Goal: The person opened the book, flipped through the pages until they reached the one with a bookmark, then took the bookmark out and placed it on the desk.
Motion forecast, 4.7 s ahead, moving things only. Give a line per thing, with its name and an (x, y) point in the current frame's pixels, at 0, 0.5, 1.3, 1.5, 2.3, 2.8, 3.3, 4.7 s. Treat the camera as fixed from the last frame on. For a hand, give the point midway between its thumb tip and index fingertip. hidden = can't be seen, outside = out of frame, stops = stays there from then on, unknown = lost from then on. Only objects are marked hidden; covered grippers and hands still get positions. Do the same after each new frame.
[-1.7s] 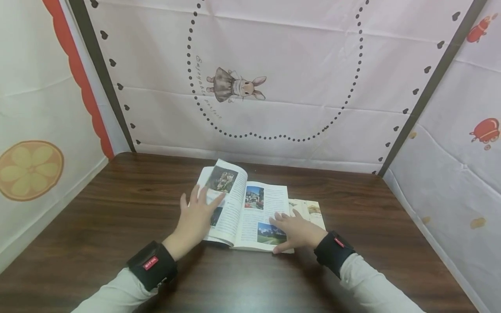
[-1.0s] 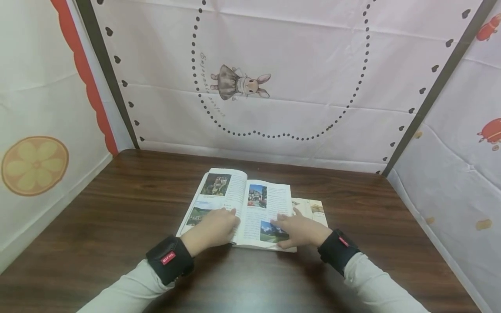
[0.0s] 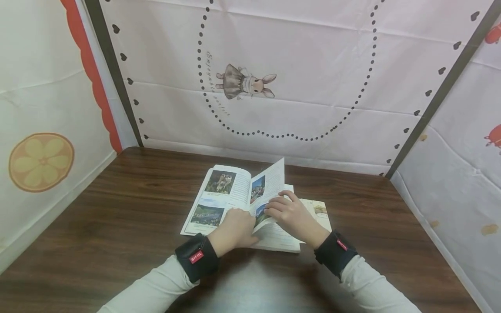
cream bookmark with dark floral drawing: hidden (253, 215) (253, 215) (253, 215) (268, 214) (335, 223) stops
left hand: (242, 233) (235, 219) unknown
right hand: (258, 213) (265, 215) (262, 233) (259, 233) (266, 222) (330, 231) (330, 232) (268, 231)

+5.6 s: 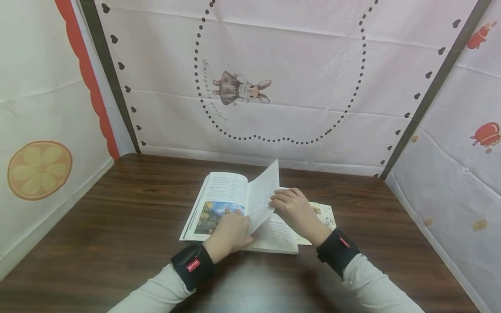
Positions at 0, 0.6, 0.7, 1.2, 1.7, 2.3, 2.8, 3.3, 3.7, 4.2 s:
left hand: (240, 229) (229, 211) (225, 205) (211, 204) (237, 231) (242, 227) (244, 230) (238, 225) (231, 212) (210, 198)
right hand: (262, 206) (266, 229) (266, 232) (267, 235) (266, 233) (272, 235) (261, 222) (264, 210) (268, 229) (266, 235)

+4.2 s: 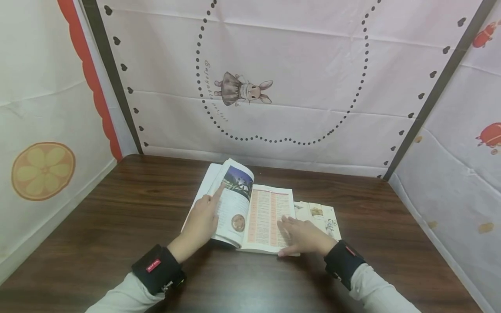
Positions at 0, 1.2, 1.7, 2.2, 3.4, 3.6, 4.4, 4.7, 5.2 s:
left hand: (212, 199) (236, 230) (244, 234) (237, 228) (223, 203) (231, 220) (230, 223) (230, 223) (227, 230)
right hand: (267, 236) (276, 231) (270, 214) (271, 205) (269, 236) (269, 235) (268, 236) (268, 234) (272, 232)

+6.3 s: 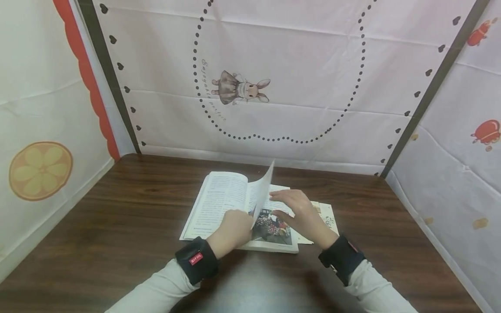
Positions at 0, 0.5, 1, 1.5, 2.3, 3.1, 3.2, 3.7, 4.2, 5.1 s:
left hand: (237, 227) (225, 207) (208, 196) (228, 223) (228, 222) (235, 233) (234, 231) (231, 226) (209, 197) (225, 221)
right hand: (262, 207) (262, 233) unknown

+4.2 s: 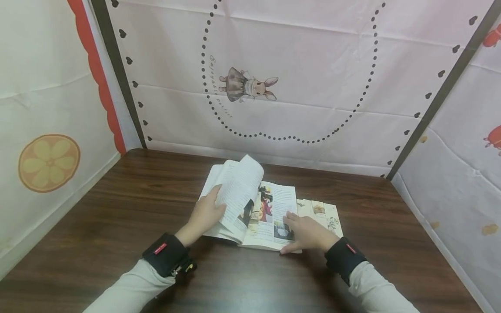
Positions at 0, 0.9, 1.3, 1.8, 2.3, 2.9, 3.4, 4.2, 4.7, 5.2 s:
cream bookmark with tan illustration: (255, 215) (255, 215) (255, 215) (253, 213) (282, 221) (345, 228) (342, 229) (343, 224) stops
left hand: (214, 194) (230, 218) (232, 227) (232, 227) (232, 227) (231, 229) (231, 230) (240, 228) (242, 233) (244, 230)
right hand: (271, 233) (271, 232) (260, 215) (244, 216) (278, 220) (335, 231) (324, 222) (270, 236) (275, 226) (265, 212)

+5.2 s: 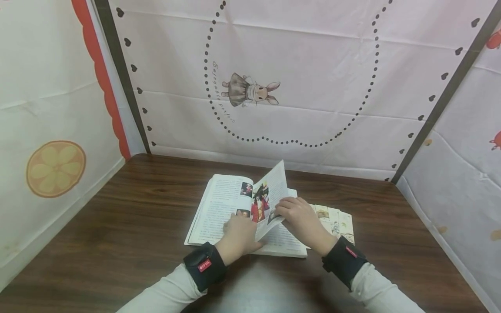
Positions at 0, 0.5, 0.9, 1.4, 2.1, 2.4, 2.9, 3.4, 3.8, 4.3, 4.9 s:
left hand: (247, 234) (241, 223) (228, 204) (215, 201) (236, 221) (238, 223) (253, 235) (249, 233) (241, 221) (215, 199) (241, 236)
right hand: (267, 216) (272, 209) (270, 233) (269, 235) (270, 234) (278, 235) (277, 222) (276, 218) (278, 211) (280, 239) (280, 236)

